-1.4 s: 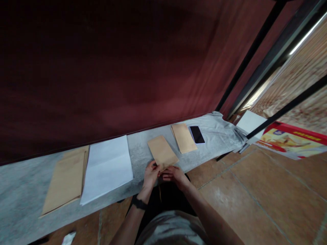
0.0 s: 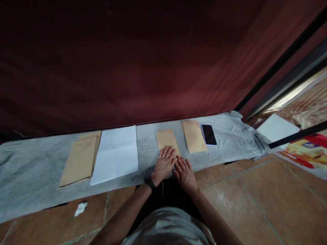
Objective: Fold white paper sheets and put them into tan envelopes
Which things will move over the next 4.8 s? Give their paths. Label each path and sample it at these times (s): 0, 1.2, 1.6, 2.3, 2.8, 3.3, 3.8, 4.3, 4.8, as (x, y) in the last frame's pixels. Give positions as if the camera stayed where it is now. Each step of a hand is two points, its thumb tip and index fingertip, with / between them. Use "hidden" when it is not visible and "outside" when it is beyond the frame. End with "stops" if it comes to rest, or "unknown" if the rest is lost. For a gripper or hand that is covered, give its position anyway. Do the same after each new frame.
left hand: (175, 159)/(176, 151) (177, 166)/(178, 154) (173, 181)/(174, 164) (168, 183)/(170, 168) (165, 175)/(168, 167) (163, 174)/(168, 167) (161, 173)/(168, 167) (166, 169)/(169, 159) (191, 149)/(191, 147)
right hand: (175, 171)/(174, 161) (177, 170)/(174, 161) (177, 172)/(174, 161) (179, 173)/(177, 162) (182, 162)/(181, 156) (186, 153)/(187, 146) (189, 150)/(193, 143) (196, 150)/(200, 143) (205, 150)/(204, 145)

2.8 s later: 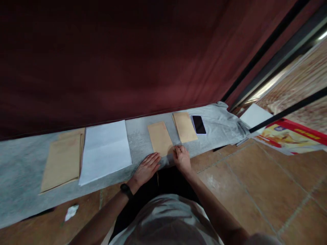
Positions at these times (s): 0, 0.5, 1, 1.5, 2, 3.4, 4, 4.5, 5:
left hand: (159, 166)/(161, 159) (157, 166)/(162, 158) (155, 165)/(161, 159) (160, 160)/(161, 151) (182, 139)/(183, 138) (164, 168)/(165, 156) (165, 174)/(163, 158) (159, 173)/(162, 159) (158, 170)/(161, 159)
right hand: (175, 153)/(174, 147) (178, 143)/(179, 137) (181, 141)/(184, 134) (187, 140)/(191, 134) (195, 140)/(195, 135) (167, 163)/(163, 153) (173, 152)/(173, 148) (173, 153)/(173, 153) (170, 148)/(172, 152)

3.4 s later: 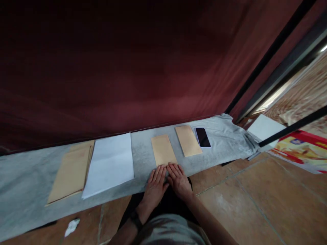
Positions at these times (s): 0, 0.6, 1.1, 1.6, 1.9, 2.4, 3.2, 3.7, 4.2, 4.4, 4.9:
tan envelope: (164, 151) (164, 152) (164, 152) (165, 148) (183, 138) (190, 141) stops
left hand: (167, 183)/(168, 170) (168, 190)/(166, 172) (162, 189)/(165, 173) (161, 185)/(164, 173) (161, 185)/(165, 174) (161, 185)/(165, 174) (161, 185)/(165, 174) (161, 185)/(165, 174) (159, 185)/(161, 173) (146, 180)/(142, 168) (132, 183)/(126, 174)
right hand: (169, 178)/(166, 167) (176, 166)/(176, 162) (175, 167)/(176, 167) (172, 162)/(175, 167) (188, 155)/(189, 159) (195, 151)/(197, 154) (195, 150)/(194, 154) (194, 150)/(195, 155) (189, 158)/(188, 160) (177, 168)/(174, 165) (174, 170)/(170, 164)

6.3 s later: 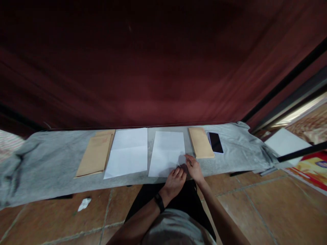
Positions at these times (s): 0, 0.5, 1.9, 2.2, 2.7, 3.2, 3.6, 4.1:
left hand: (183, 178)/(185, 176) (185, 174)/(186, 173) (164, 164)/(161, 153) (163, 164)/(158, 153) (170, 159)/(170, 148) (164, 151)/(162, 142) (162, 141)/(160, 134) (164, 140)/(164, 133)
right hand: (186, 160)/(183, 156) (185, 158)/(181, 153) (172, 165)/(173, 154) (178, 165)/(181, 154) (170, 157)/(170, 149) (172, 149)/(173, 142) (170, 139)/(170, 134) (171, 136)/(173, 131)

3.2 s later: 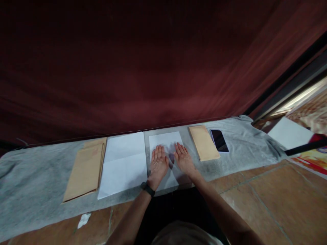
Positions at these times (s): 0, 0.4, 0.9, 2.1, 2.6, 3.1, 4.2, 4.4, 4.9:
white paper sheet: (168, 159) (169, 160) (169, 160) (168, 158) (168, 158) (169, 159) (164, 148) (166, 134) (166, 163)
left hand: (165, 157)/(162, 147) (161, 145)/(159, 137) (164, 144)/(162, 136) (169, 167)/(168, 155) (165, 175)/(161, 164) (154, 151)/(153, 148) (151, 143)/(150, 135) (147, 136)/(147, 128) (147, 181)/(157, 175)
right hand: (174, 154)/(174, 146) (170, 142)/(170, 136) (172, 139)/(172, 133) (172, 164)/(171, 154) (184, 170)/(183, 160) (185, 150)/(183, 149) (181, 141)/(179, 139) (188, 134)/(186, 129) (191, 172)/(185, 169)

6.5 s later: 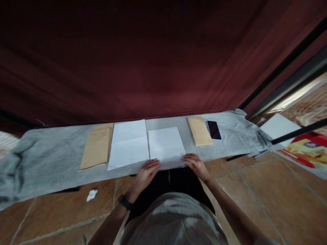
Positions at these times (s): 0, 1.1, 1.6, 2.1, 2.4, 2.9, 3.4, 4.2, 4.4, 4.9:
white paper sheet: (167, 150) (167, 142) (171, 136) (169, 145) (168, 146) (169, 145) (170, 146) (169, 141) (168, 139) (168, 137)
left hand: (156, 170)/(161, 166) (157, 150)/(155, 144) (154, 139)/(151, 142) (155, 146)/(154, 149) (155, 147)/(153, 149) (157, 152)/(152, 144) (158, 167)/(165, 158) (156, 148)/(156, 150) (155, 144)/(154, 147) (155, 139)/(152, 139)
right hand: (187, 163)/(182, 160) (185, 139)/(186, 144) (193, 114)/(191, 114) (189, 157)/(181, 149) (189, 166)/(181, 154) (187, 161)/(179, 153) (188, 161)/(180, 157) (184, 147)/(184, 148) (182, 143)/(184, 145) (180, 137)/(184, 139)

